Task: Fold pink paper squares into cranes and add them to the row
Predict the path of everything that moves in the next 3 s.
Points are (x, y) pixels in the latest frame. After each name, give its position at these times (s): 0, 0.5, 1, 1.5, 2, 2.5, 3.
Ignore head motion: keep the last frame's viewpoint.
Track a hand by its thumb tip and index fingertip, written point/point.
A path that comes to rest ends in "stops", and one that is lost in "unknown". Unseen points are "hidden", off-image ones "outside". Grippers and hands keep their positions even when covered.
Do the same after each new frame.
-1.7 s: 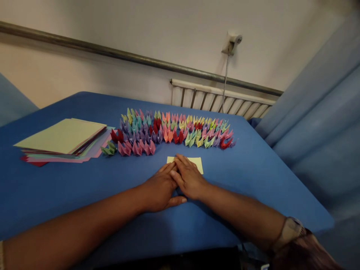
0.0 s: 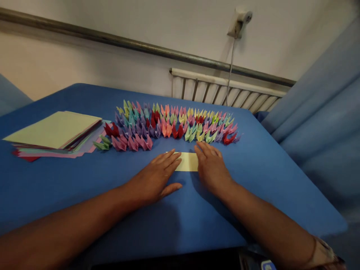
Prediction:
left hand: (182, 187)/(183, 163) (183, 194)/(180, 162) (182, 199)/(191, 177) (177, 172)/(183, 168) (172, 157)/(165, 137) (176, 159)/(173, 164) (173, 157)/(171, 155)
right hand: (199, 163)/(192, 149) (182, 175)/(192, 157) (192, 164)/(198, 152) (191, 166)/(198, 154) (190, 161)/(195, 159) (196, 154)/(197, 157) (194, 154)/(198, 160)

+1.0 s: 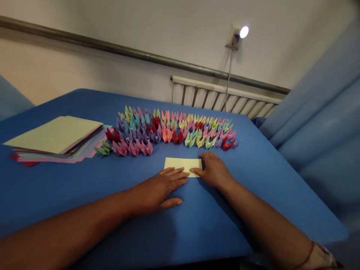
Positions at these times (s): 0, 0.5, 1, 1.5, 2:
left hand: (183, 205)/(192, 183) (179, 177)/(184, 174) (173, 162)/(167, 142) (178, 164)/(174, 169) (175, 162)/(172, 161)
right hand: (193, 169)/(199, 158) (192, 171)/(199, 160) (191, 166)/(196, 165) (197, 160)/(198, 162) (195, 159)/(199, 165)

